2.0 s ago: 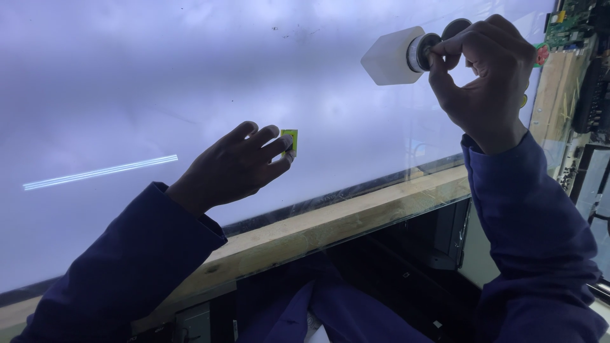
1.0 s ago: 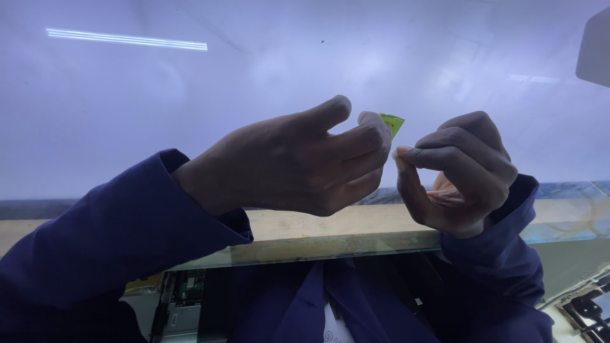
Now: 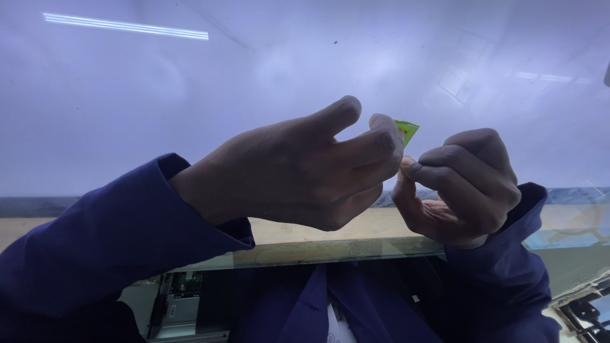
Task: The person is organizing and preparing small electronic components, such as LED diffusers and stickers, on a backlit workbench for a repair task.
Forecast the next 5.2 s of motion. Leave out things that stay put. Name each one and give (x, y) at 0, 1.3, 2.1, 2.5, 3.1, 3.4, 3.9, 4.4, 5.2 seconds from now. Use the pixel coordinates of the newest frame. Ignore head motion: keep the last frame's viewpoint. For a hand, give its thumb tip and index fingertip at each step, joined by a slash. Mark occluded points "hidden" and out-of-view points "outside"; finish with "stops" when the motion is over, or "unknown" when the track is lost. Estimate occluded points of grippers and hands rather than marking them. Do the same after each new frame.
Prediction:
yellow-green flexible chip film: (405, 132) (415, 138) stops
small white cleaning pad: (403, 163) (417, 173) (410, 160) (409, 154) (410, 153) (411, 151) (416, 147) (411, 147) (416, 143)
left hand: (385, 164)/(360, 153) (404, 157)/(392, 140) (395, 152)/(408, 130) (395, 153)/(404, 133) (403, 144)/(408, 132) (401, 153)/(409, 133) (399, 157)/(404, 136) (397, 164)/(403, 137) (400, 166)/(398, 141)
right hand: (414, 160)/(409, 174) (423, 165)/(429, 176) (417, 153)/(423, 167) (418, 143)/(417, 164) (420, 142)/(417, 163) (420, 142)/(419, 162) (421, 138)/(420, 162) (418, 138)/(417, 160) (423, 135)/(425, 160)

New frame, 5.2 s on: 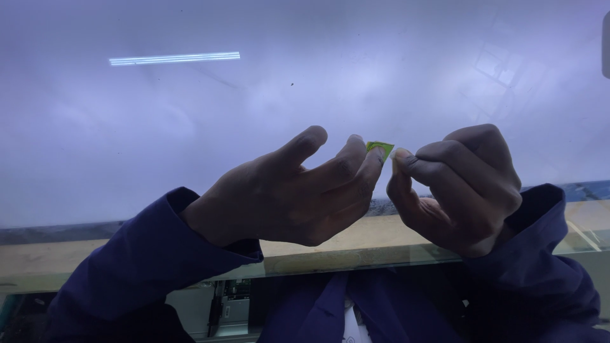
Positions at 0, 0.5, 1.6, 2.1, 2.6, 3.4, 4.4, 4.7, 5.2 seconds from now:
yellow-green flexible chip film: (380, 151) (383, 150) (375, 166) (374, 187) (377, 173) (367, 170) (390, 145) stops
small white cleaning pad: (394, 155) (393, 153) (410, 164) (412, 164) (410, 165) (378, 216) (416, 175) (417, 174) (417, 162)
left hand: (368, 183)/(369, 158) (369, 177)/(367, 159) (374, 159)/(378, 132) (369, 182)/(353, 196) (368, 175)/(383, 177) (363, 181)/(364, 182) (352, 164)/(368, 141) (370, 159)/(365, 170) (367, 165)/(362, 156)
right hand: (400, 147)/(404, 171) (399, 146)/(406, 169) (414, 155)/(425, 167) (414, 157)/(426, 170) (414, 157)/(426, 170) (383, 207)/(391, 222) (422, 166)/(427, 175) (423, 162)/(431, 172) (423, 148)/(432, 164)

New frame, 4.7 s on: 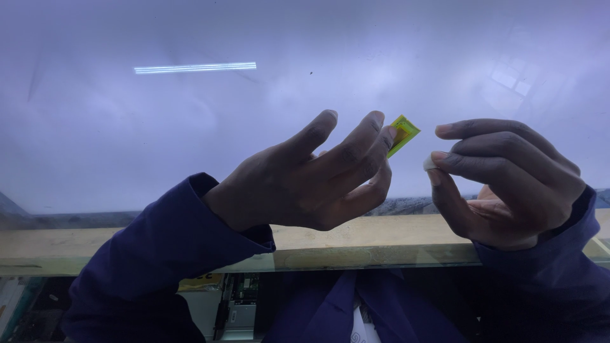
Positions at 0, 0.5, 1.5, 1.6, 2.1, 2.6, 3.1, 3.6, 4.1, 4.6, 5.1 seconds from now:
small white cleaning pad: (429, 165) (429, 153) (408, 160) (399, 158) (403, 165) (393, 164) (392, 160) (403, 151) (425, 143) (428, 135) (430, 131)
left hand: (383, 148)/(377, 157) (379, 153)/(375, 145) (372, 157)/(365, 143) (372, 155)/(368, 141) (370, 158)/(368, 145) (375, 154)/(377, 133) (373, 157)/(378, 135) (371, 160)/(364, 151) (373, 165)/(360, 157) stops
right hand: (435, 154)/(443, 163) (435, 141)/(444, 155) (420, 151)/(415, 165) (412, 150)/(410, 163) (409, 158)/(409, 173) (406, 155)/(403, 168) (406, 155)/(402, 162) (420, 144)/(416, 156) (432, 139)/(433, 155) (431, 130)/(436, 152) (441, 122)/(444, 149)

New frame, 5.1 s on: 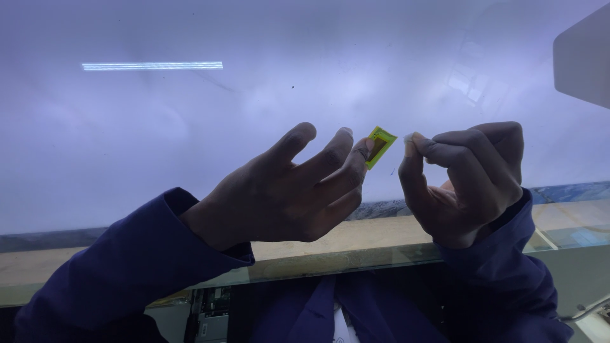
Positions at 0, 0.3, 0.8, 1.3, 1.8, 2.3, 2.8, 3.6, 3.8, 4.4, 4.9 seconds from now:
yellow-green flexible chip film: (377, 147) (379, 147) (373, 167) (379, 179) (379, 179) (379, 179) (377, 174) (386, 174) (384, 162) (375, 140) (368, 142)
small white cleaning pad: (409, 139) (451, 151) (387, 326) (466, 335) outside outside (453, 284) (472, 236) (430, 169) (404, 165) (385, 162)
left hand: (359, 170)/(349, 164) (362, 168)/(352, 164) (354, 176)/(351, 181) (366, 315)/(396, 317) outside outside/(438, 328) (359, 168)/(411, 158) (374, 190)/(387, 191) (359, 171)/(379, 173) (351, 163)/(366, 138) (348, 157)/(336, 157)
right hand: (418, 131)/(421, 156) (452, 150)/(463, 153) (396, 318)/(389, 317) (467, 326)/(457, 323) outside/(455, 326) (431, 320)/(437, 304) (449, 277)/(453, 267) (458, 227)/(475, 224) (427, 161)/(436, 165) (397, 159)/(395, 167) (404, 164)/(394, 166)

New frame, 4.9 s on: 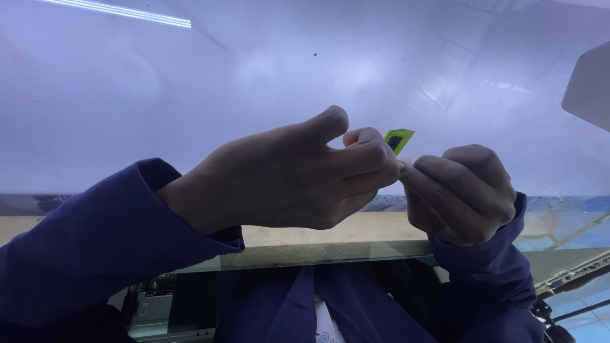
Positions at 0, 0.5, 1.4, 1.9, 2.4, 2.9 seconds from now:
yellow-green flexible chip film: (396, 143) (398, 145) (403, 144) (406, 146) (404, 155) (401, 168)
small white cleaning pad: (400, 165) (401, 163) (401, 159) (422, 160) (459, 137) (487, 166)
left hand: (370, 156)/(352, 153) (367, 155)/(348, 155) (382, 162)/(360, 151) (380, 154)/(358, 154) (372, 158)/(390, 165) (370, 176)/(368, 179)
right hand: (414, 168)/(403, 170) (416, 160)/(407, 164) (418, 154)/(407, 159) (426, 148)/(428, 167) (465, 150)/(464, 145) (501, 263)/(492, 231)

